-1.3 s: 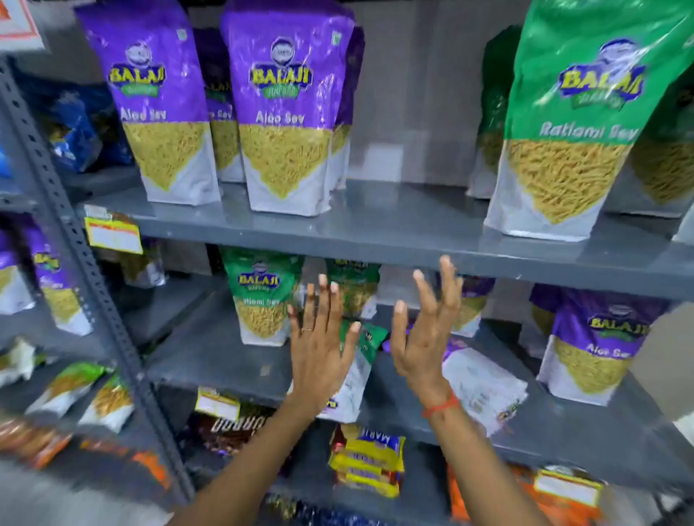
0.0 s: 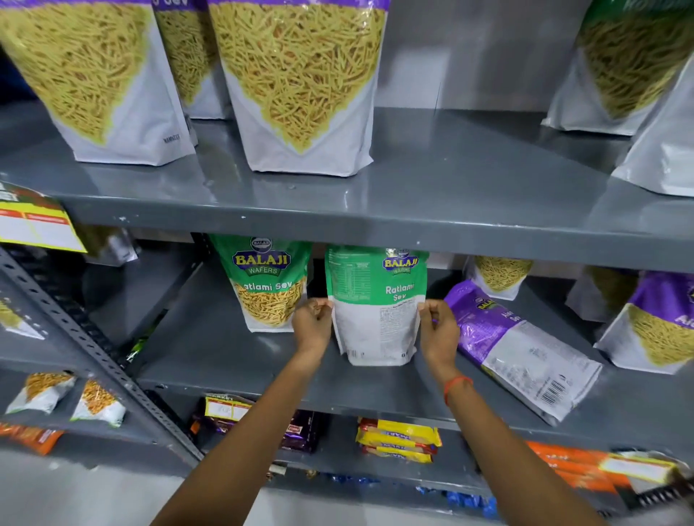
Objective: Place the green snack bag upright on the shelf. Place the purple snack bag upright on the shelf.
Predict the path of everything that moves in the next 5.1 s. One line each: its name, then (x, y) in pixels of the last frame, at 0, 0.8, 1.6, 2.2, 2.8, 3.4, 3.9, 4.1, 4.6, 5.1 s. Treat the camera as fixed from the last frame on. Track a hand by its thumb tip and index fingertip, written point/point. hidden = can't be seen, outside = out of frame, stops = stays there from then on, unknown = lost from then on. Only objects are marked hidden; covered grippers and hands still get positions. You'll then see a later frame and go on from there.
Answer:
purple Balaji Aloo Sev bag: (518, 349) (518, 349) (518, 349) (493, 334) (487, 340) (527, 311) (531, 312) (521, 312) (522, 310) (551, 299)
left hand: (328, 306)/(329, 305) (393, 347)/(362, 313) (343, 314)/(337, 310) (504, 351)/(464, 335) (495, 373)/(500, 373) (538, 356)/(522, 343) (551, 341)/(517, 320) (515, 334)/(501, 320) (495, 319)/(481, 302) (635, 342)/(603, 306)
right hand: (424, 308)/(421, 311) (414, 353)/(406, 349) (379, 344)/(402, 315) (504, 345)/(521, 320) (560, 347)/(548, 347) (574, 344)/(570, 341) (572, 375)/(559, 352) (555, 342)/(573, 313) (552, 341)/(568, 319) (676, 349)/outside

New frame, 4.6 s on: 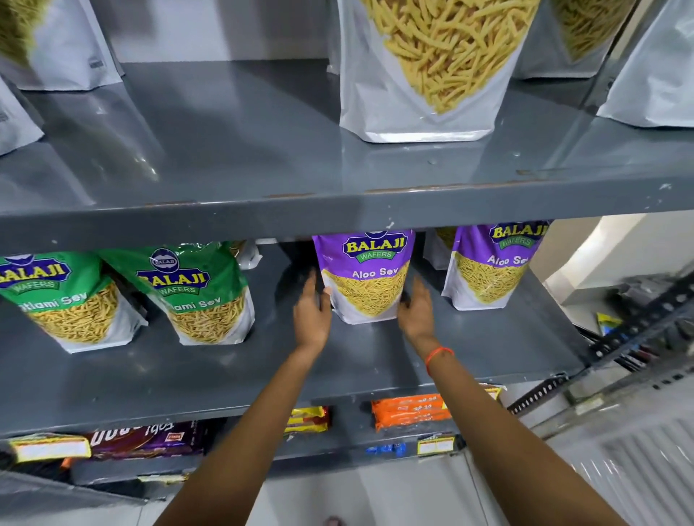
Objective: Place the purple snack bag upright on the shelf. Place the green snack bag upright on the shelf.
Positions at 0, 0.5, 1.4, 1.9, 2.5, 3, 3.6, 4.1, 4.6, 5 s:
green Balaji Ratlami Sev bag: (189, 291) (189, 291) (189, 291) (189, 291) (189, 291) (189, 291) (189, 291) (205, 292) (173, 333) (197, 337)
purple Balaji Aloo Sev bag: (365, 273) (372, 261) (372, 261) (372, 261) (371, 270) (394, 303) (402, 310) stops
purple Balaji Aloo Sev bag: (494, 262) (494, 262) (535, 288) (560, 295) stops
left hand: (332, 289)/(322, 273) (450, 290)/(425, 259) (516, 359)/(491, 339) (479, 330)/(425, 288) (366, 329)/(345, 311) (393, 382)/(362, 353) (212, 334)/(157, 311) (182, 365)/(172, 345) (155, 418)/(141, 373) (66, 393)/(35, 358)
right hand: (395, 300)/(410, 275) (486, 289)/(517, 257) (545, 341)/(543, 316) (523, 342)/(519, 311) (391, 308)/(394, 289) (424, 351)/(424, 321) (261, 332)/(273, 285) (212, 362)/(234, 316) (168, 405)/(205, 349) (36, 398)/(34, 353)

